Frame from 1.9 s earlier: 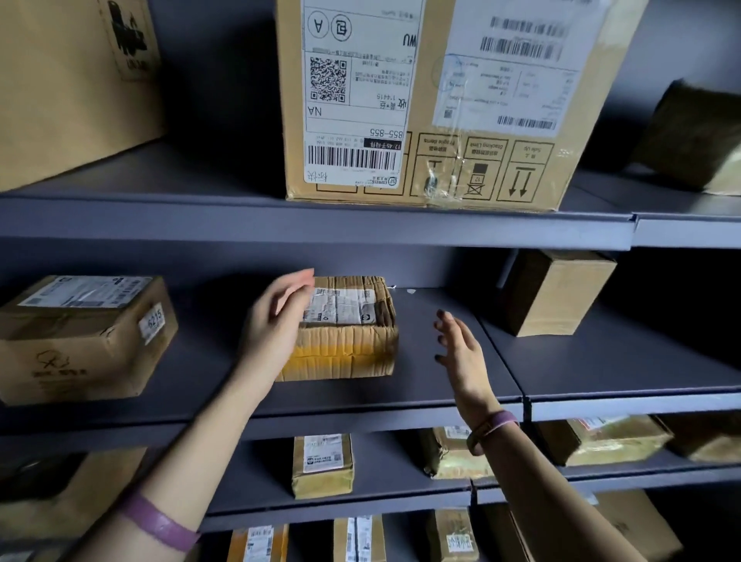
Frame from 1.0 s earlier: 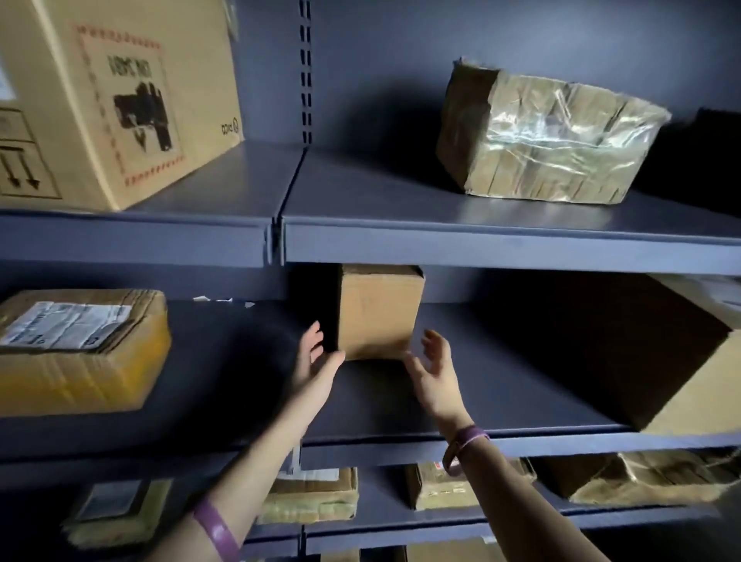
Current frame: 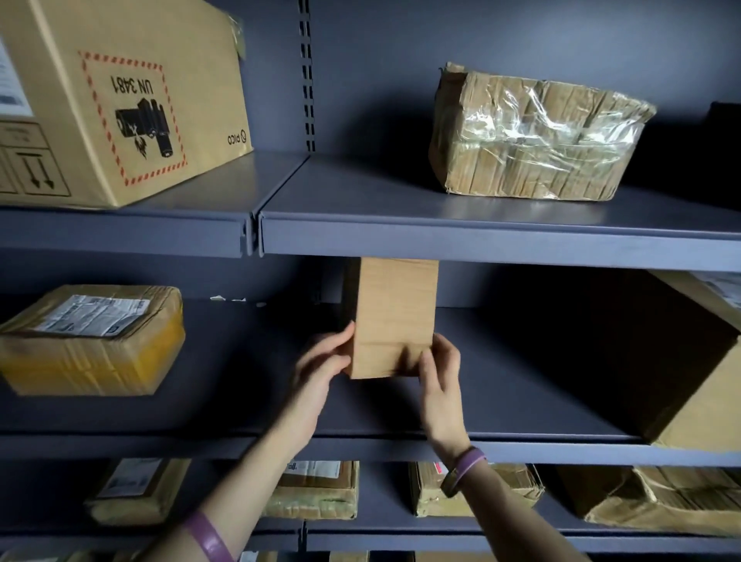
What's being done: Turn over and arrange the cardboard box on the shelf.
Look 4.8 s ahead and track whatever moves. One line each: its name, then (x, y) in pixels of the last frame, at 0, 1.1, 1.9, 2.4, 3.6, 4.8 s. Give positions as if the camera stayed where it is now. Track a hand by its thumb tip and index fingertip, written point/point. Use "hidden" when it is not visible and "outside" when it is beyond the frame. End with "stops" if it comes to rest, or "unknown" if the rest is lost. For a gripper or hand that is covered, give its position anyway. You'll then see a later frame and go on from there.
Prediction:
small brown cardboard box with a white label: (391, 317) (383, 315) (376, 355) stops
large brown cardboard box: (666, 357) (666, 357) (666, 357) (666, 357) (709, 354) (650, 352)
left hand: (343, 359)/(354, 325) (319, 300)/(335, 272) (344, 324)/(341, 328) (321, 313)/(331, 309) outside/(657, 331) outside/(727, 400)
right hand: (422, 353)/(424, 337) (429, 326)/(425, 306) (413, 338)/(402, 333) (448, 335)/(430, 333) outside outside

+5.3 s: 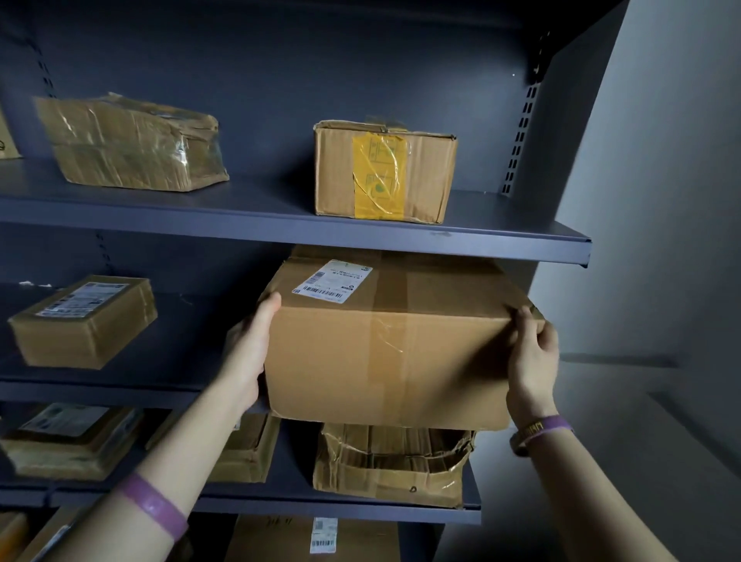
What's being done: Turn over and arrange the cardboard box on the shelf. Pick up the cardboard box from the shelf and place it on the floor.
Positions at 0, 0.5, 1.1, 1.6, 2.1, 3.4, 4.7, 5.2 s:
large brown cardboard box: (396, 342) (394, 334) (422, 318) (422, 318) hidden hidden hidden hidden
left hand: (277, 293)/(283, 307) (288, 276)/(291, 290) (147, 331)/(161, 321) outside outside outside outside outside
right hand: (525, 310)/(520, 333) (509, 291)/(507, 312) (347, 330)/(367, 298) outside outside outside outside outside

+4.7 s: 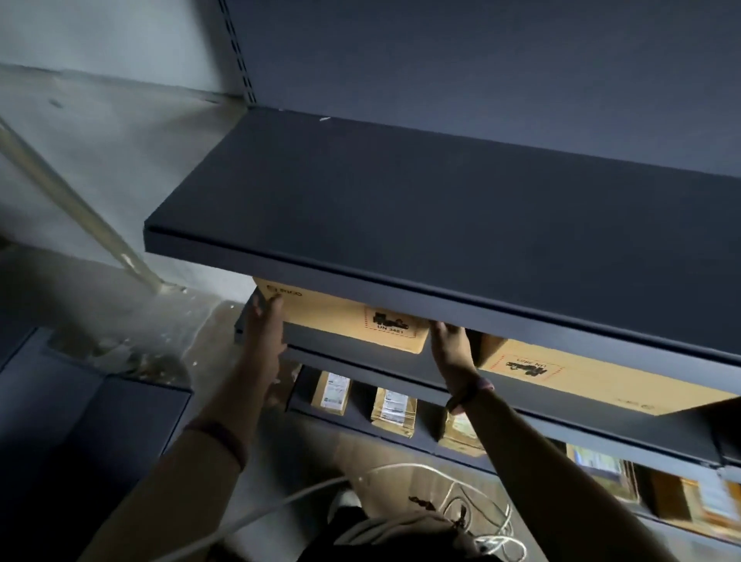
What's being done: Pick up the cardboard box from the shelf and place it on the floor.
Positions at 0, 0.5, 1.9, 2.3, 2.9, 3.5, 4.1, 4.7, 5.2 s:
PICO cardboard box: (345, 315) (343, 317) outside outside outside outside outside outside (522, 556)
left hand: (281, 294)/(271, 290) (284, 284)/(272, 269) outside outside outside outside outside outside outside
right hand: (428, 311)/(420, 312) (415, 319)/(408, 323) outside outside outside outside outside outside outside

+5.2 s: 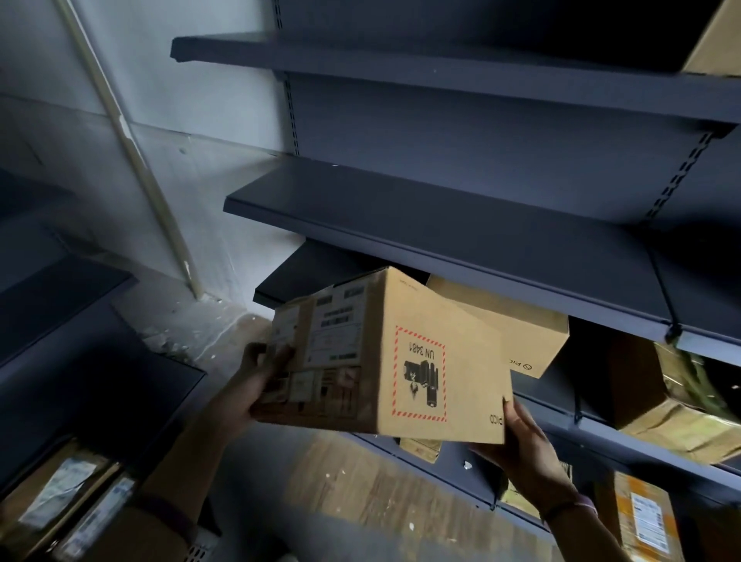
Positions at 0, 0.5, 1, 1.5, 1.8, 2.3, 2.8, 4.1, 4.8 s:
PICO cardboard box: (380, 359) (377, 379) (412, 378) (608, 476) outside outside hidden hidden hidden
left hand: (289, 347)/(282, 349) (345, 371)/(332, 350) (382, 359)/(365, 341) (579, 424)/(546, 382) outside outside unknown
right hand: (502, 404)/(485, 390) (459, 367)/(421, 367) (494, 374)/(471, 364) outside/(707, 519) outside unknown

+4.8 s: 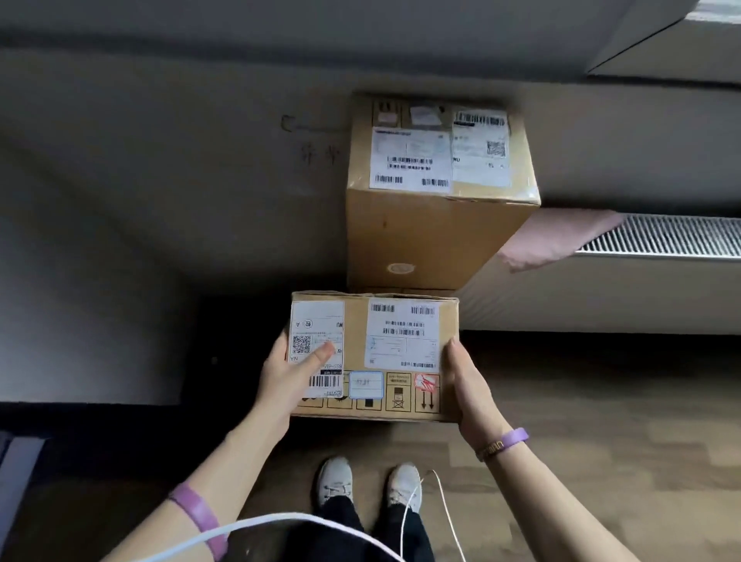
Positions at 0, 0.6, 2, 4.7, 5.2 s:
PICO cardboard box: (373, 357) (379, 368) (410, 504) hidden hidden
left hand: (333, 342)/(314, 323) (358, 352)/(340, 344) (238, 336)/(231, 301) unknown
right hand: (445, 339)/(421, 342) (425, 347)/(413, 349) (339, 314)/(343, 278) unknown

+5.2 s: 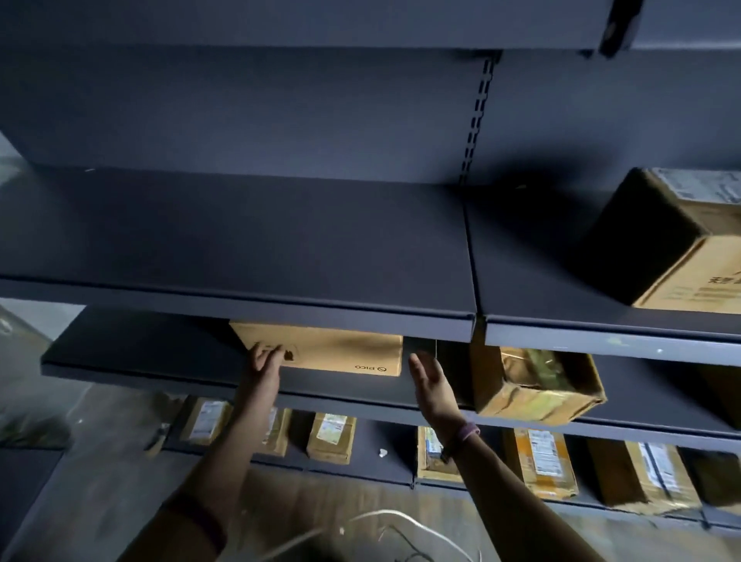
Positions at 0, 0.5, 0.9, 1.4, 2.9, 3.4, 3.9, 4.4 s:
PICO cardboard box: (322, 349) (323, 353) (316, 364) (327, 435) (337, 546) (345, 561) (329, 549) outside
left hand: (284, 346)/(276, 343) (257, 321)/(257, 322) (245, 378)/(242, 336) (231, 515)/(213, 457) outside/(187, 554) outside outside outside
right hand: (406, 356)/(415, 352) (400, 351)/(391, 356) (392, 349)/(383, 343) (434, 467)/(421, 450) outside outside outside outside

